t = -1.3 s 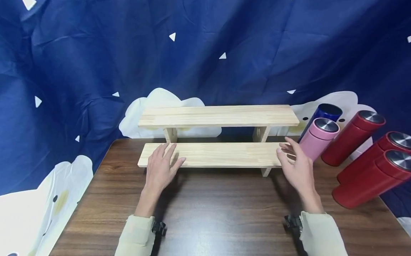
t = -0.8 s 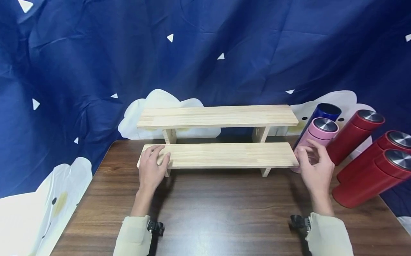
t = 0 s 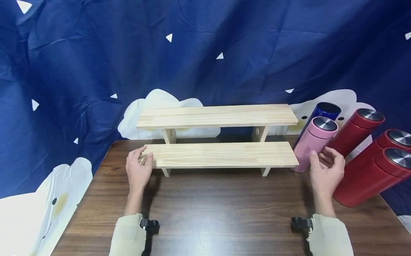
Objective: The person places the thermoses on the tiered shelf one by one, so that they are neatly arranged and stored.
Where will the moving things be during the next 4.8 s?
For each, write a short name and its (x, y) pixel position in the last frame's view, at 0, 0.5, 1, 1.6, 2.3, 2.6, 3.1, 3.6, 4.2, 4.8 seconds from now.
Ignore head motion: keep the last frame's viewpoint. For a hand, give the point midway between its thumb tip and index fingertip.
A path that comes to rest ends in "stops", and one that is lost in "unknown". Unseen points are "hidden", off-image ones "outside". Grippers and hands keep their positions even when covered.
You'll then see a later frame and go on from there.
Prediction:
pink thermos: (313, 144) (313, 144) (313, 144) (313, 144) (312, 144) (312, 143) (313, 143) (321, 135) (321, 127) (312, 124)
left hand: (154, 150) (146, 153) stops
right hand: (324, 149) (319, 151) (314, 154) (312, 154) (311, 153) (311, 152) (312, 151) (320, 146) (314, 138) (301, 135)

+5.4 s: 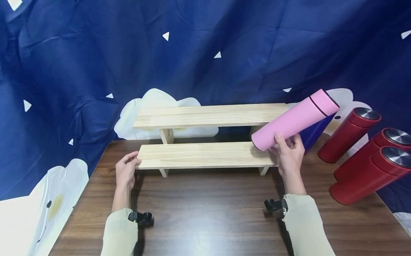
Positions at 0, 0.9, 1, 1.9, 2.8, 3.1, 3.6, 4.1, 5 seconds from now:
pink thermos: (294, 121) (277, 105) (275, 104) (251, 93) (226, 86) (218, 85) (205, 83) stops
right hand: (284, 131) (267, 117) (266, 115) (245, 106) (222, 97) (218, 97) (210, 95) (210, 97) (229, 97)

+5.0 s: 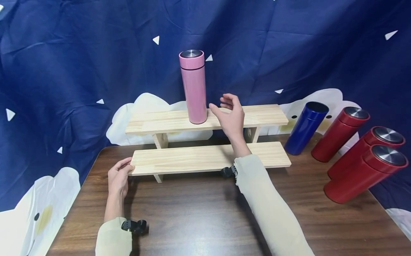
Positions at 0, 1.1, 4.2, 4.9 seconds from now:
right hand: (222, 100) (274, 100) unknown

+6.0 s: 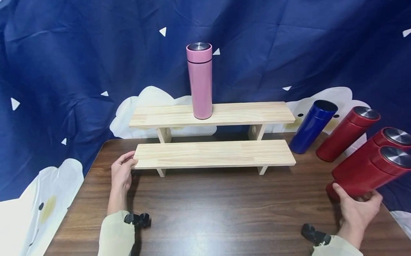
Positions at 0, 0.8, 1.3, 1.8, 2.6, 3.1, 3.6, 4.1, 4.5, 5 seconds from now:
red thermos: (367, 175) (349, 152) (339, 135) (334, 130) (322, 114) (311, 101) (291, 93) (273, 85) (255, 81) (245, 80)
right hand: (352, 184) (328, 163) (318, 150) (312, 142) (300, 125) (289, 117) (275, 110) (261, 103) (249, 100) (241, 97)

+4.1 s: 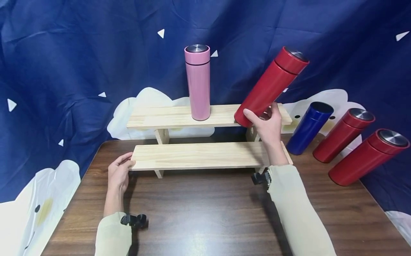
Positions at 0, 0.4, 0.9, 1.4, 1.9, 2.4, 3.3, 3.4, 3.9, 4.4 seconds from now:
red thermos: (270, 87) (253, 83) (243, 81) (235, 80) (232, 80) stops
right hand: (258, 105) (246, 101) (239, 98) (234, 97) (232, 96) (232, 96) (236, 97) (237, 97) (252, 99) (271, 100)

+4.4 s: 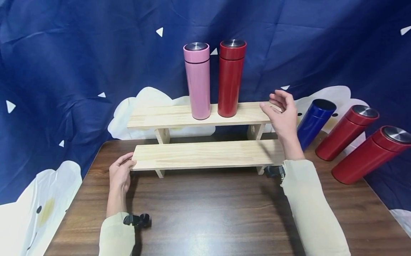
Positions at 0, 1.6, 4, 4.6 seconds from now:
right hand: (272, 98) (358, 99) (380, 155) (362, 164)

